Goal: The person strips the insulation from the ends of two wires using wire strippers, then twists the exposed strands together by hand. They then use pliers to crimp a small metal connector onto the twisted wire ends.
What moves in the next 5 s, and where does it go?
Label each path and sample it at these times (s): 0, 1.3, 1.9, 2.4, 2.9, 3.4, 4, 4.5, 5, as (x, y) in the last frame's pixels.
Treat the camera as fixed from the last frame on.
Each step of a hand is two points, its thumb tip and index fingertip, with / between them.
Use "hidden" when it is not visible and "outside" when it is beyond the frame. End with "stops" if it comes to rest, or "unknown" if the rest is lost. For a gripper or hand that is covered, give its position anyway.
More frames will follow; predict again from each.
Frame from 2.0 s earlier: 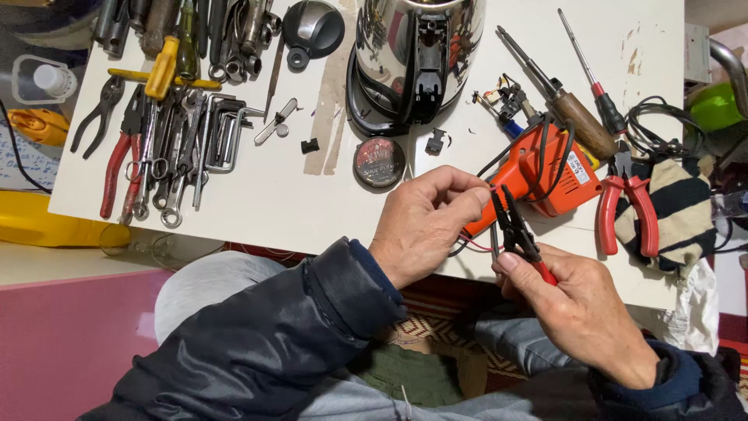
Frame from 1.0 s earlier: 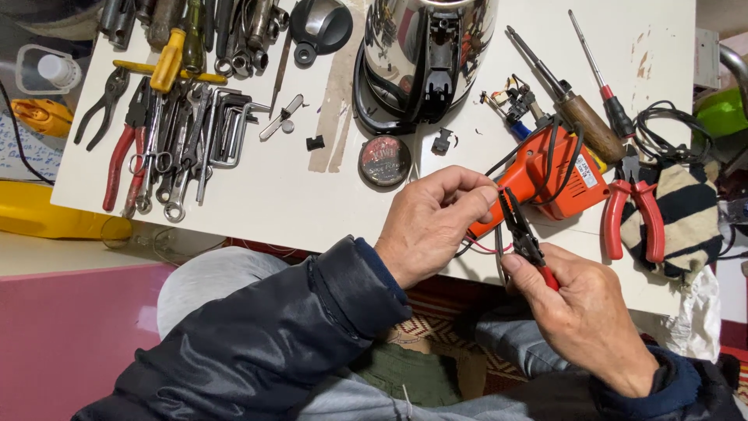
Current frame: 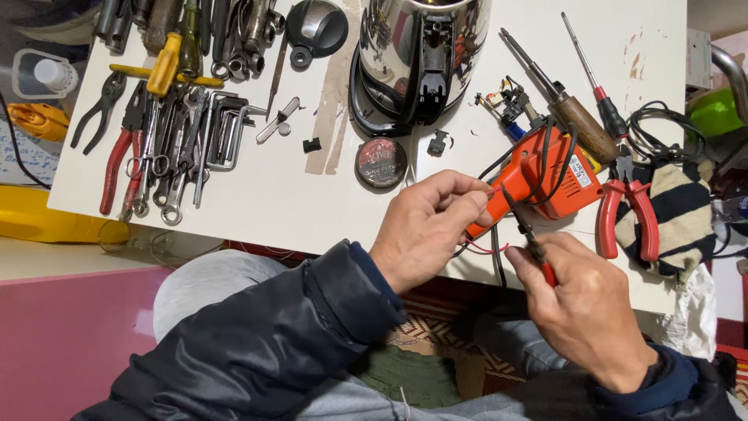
red-handled wire strippers: (534, 246) (514, 233) (530, 222) (533, 215) (524, 218) (544, 214) (666, 191) (683, 198) (613, 208)
thin red wire: (482, 249) (452, 224) (475, 249) (497, 265) (470, 237) (472, 235) (491, 251) stops
left hand: (476, 204)/(489, 197) (462, 179)/(471, 180) (453, 203)/(436, 135) (483, 266)/(486, 265) (464, 197)/(468, 196) (388, 191)/(381, 198) (487, 250)/(488, 248) (483, 256)/(485, 253) (474, 260)/(482, 258)
right hand: (515, 258)/(528, 260) (508, 267)/(481, 276) (517, 259)/(494, 270) (522, 260)/(506, 269) (513, 256)/(484, 264) (533, 243)/(503, 248) (641, 215)/(603, 226) (654, 219)/(612, 224) (587, 242)/(557, 249)

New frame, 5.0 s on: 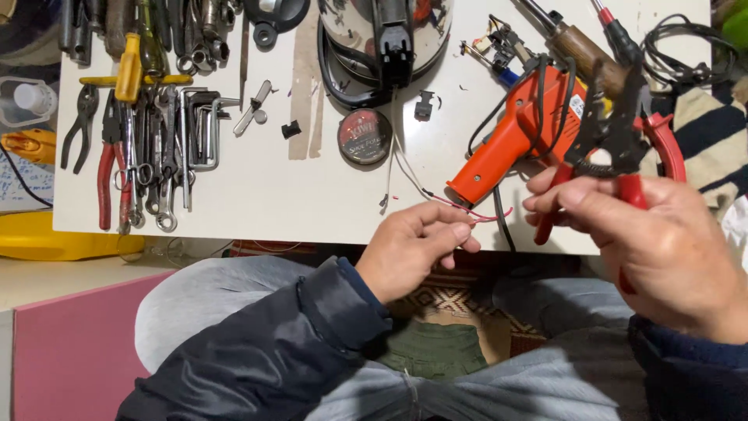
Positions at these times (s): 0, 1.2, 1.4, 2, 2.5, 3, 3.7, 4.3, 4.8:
red-handled wire strippers: (605, 152) (487, 210) (485, 211) (485, 213) (484, 214) (482, 215) (486, 223) (483, 218) (487, 216)
thin red wire: (470, 225) (454, 189) (450, 185) (449, 184) (448, 182) (445, 180) (442, 221) (432, 228) (425, 247)
left hand: (461, 231)/(471, 228) (441, 202)/(452, 196) (438, 198)/(449, 193) (437, 196)/(446, 193) (436, 196)/(445, 192) (434, 190)/(442, 189) (434, 192)/(440, 190) (438, 196)/(441, 188) (441, 197)/(449, 192)
right hand: (579, 195)/(548, 207) (487, 258)/(463, 252) (484, 257)/(464, 256) (482, 256)/(467, 262) (481, 254)/(473, 263) (483, 257)/(460, 230) (478, 249)/(510, 248) (491, 256)/(485, 211) (502, 254)/(492, 214)

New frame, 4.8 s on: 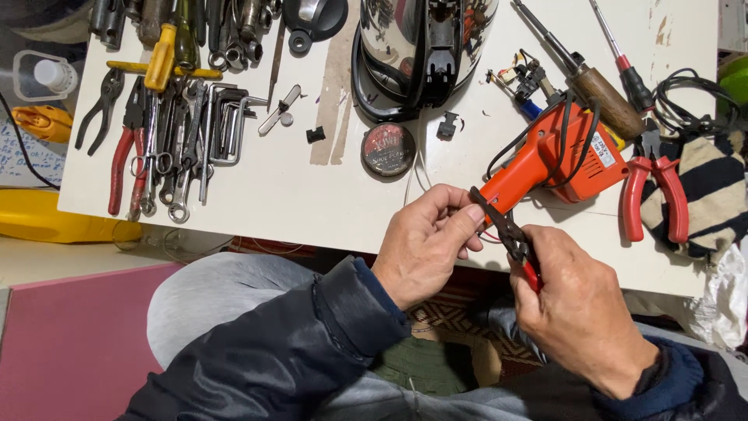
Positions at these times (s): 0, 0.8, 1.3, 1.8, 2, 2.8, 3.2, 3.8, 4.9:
red-handled wire strippers: (513, 240) (518, 239) (519, 248) (633, 174) (542, 220) (517, 227) (520, 233) (628, 250) (598, 239)
thin red wire: (490, 239) (490, 239) (490, 239) (490, 239) (490, 239) (490, 239) (490, 239) (490, 239) (535, 246)
thin red wire: (452, 263) (438, 292) (473, 215) (472, 203) (471, 199) (469, 182) (447, 267) (460, 163) hidden
left hand: (474, 216)/(480, 213) (472, 214)/(483, 210) (499, 227)/(476, 227) (560, 266)/(519, 271) (493, 218)/(496, 212) (470, 201)/(473, 188) (501, 197)/(514, 184) (481, 170)/(447, 146) (517, 221)/(526, 231)
right hand: (525, 278)/(518, 238) (528, 275)/(529, 229) (522, 283)/(510, 229) (598, 205)/(581, 188) (530, 255)/(514, 258) (526, 258)/(483, 238) (537, 262)/(493, 248) (618, 276)/(591, 260) (581, 255)/(625, 237)

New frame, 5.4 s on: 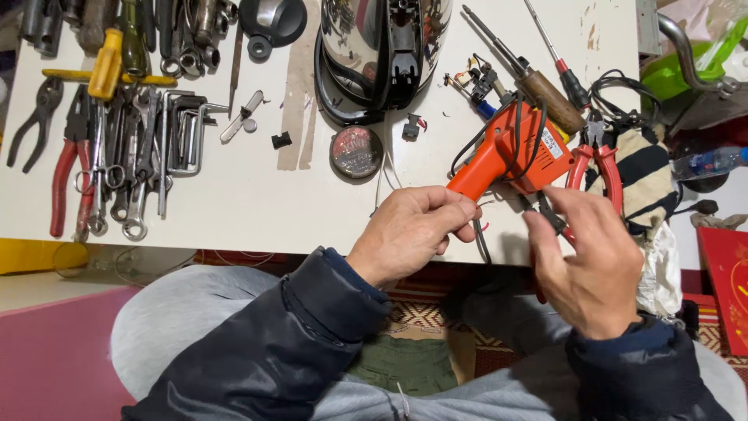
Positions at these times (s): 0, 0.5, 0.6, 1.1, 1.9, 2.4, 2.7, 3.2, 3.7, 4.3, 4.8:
thin red wire: hidden hidden hidden hidden hidden hidden hidden hidden (406, 299) (408, 294) (417, 282)
left hand: (466, 209)/(476, 220) (465, 226)/(470, 225) (461, 222)/(462, 217) (461, 223)/(465, 232) (457, 225)/(461, 232) (456, 230)/(458, 225) (456, 228)/(457, 226) (460, 228)/(459, 228) (463, 228)/(469, 231) stops
right hand: (535, 215)/(549, 190) (494, 223)/(490, 219) (489, 219)/(480, 230) (488, 227)/(485, 212) (487, 228)/(483, 215) (489, 235)/(487, 225) (491, 230)/(490, 224) (487, 228)/(489, 220) (493, 218)/(494, 216) stops

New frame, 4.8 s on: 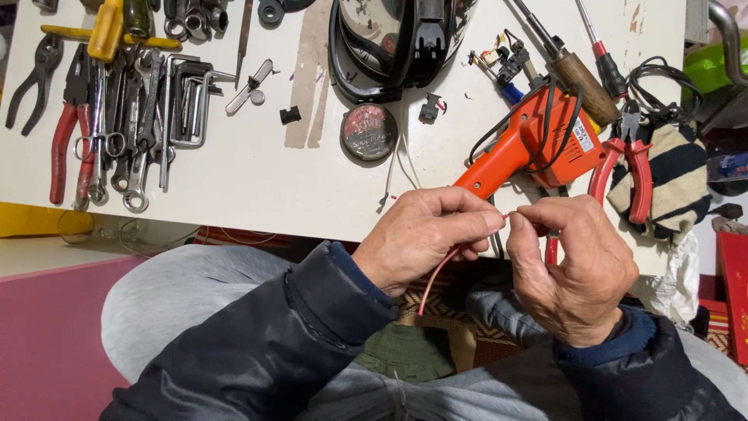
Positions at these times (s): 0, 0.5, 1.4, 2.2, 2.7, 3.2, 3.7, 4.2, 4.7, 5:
thin red wire: (505, 216) (503, 218) (500, 214) (460, 254) (463, 260) (460, 255) (456, 257) (506, 218) stops
left hand: (491, 220)/(497, 228) (489, 225)/(496, 232) (484, 218)/(493, 222) (491, 224)/(504, 233) (496, 233)/(505, 247) (491, 224)/(507, 237) (496, 228)/(504, 238) (488, 227)/(490, 226) (487, 227)/(485, 223) (488, 228)/(489, 230)
right hand: (522, 218)/(528, 213) (514, 223)/(520, 214) (519, 220)/(510, 205) (538, 214)/(514, 209) (532, 221)/(513, 225) (544, 218)/(529, 196) (528, 224)/(522, 217) stops

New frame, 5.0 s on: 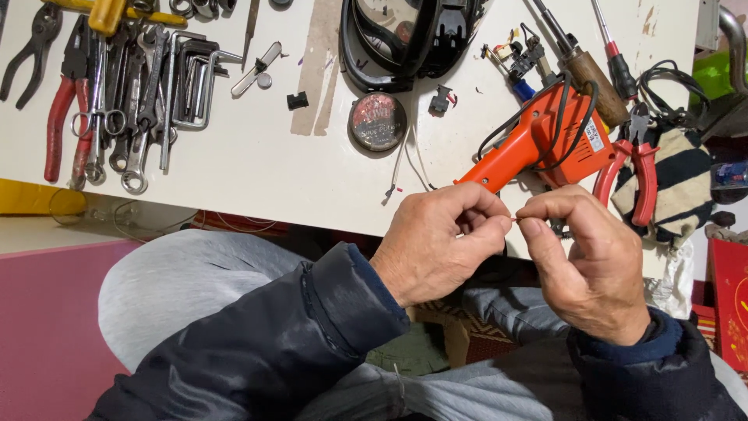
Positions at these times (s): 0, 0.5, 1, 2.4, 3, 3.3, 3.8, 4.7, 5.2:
thin red wire: (514, 219) (510, 212) hidden (471, 226) (508, 221) hidden hidden (505, 217) (507, 218)
left hand: (499, 228)/(499, 230) (496, 219)/(495, 226) (499, 230)/(499, 233) (496, 229)/(498, 206) (494, 229)/(497, 222) (492, 226)/(497, 221) (495, 230)/(500, 220) (494, 235)/(494, 237) (494, 234)/(499, 237)
right hand: (533, 229)/(528, 220) (533, 225)/(524, 208) (526, 225)/(521, 229) (522, 231)/(514, 223) (522, 233)/(515, 231) (522, 238)/(516, 240) (520, 239)/(509, 239) (522, 242)/(519, 242) (530, 242)/(517, 234)

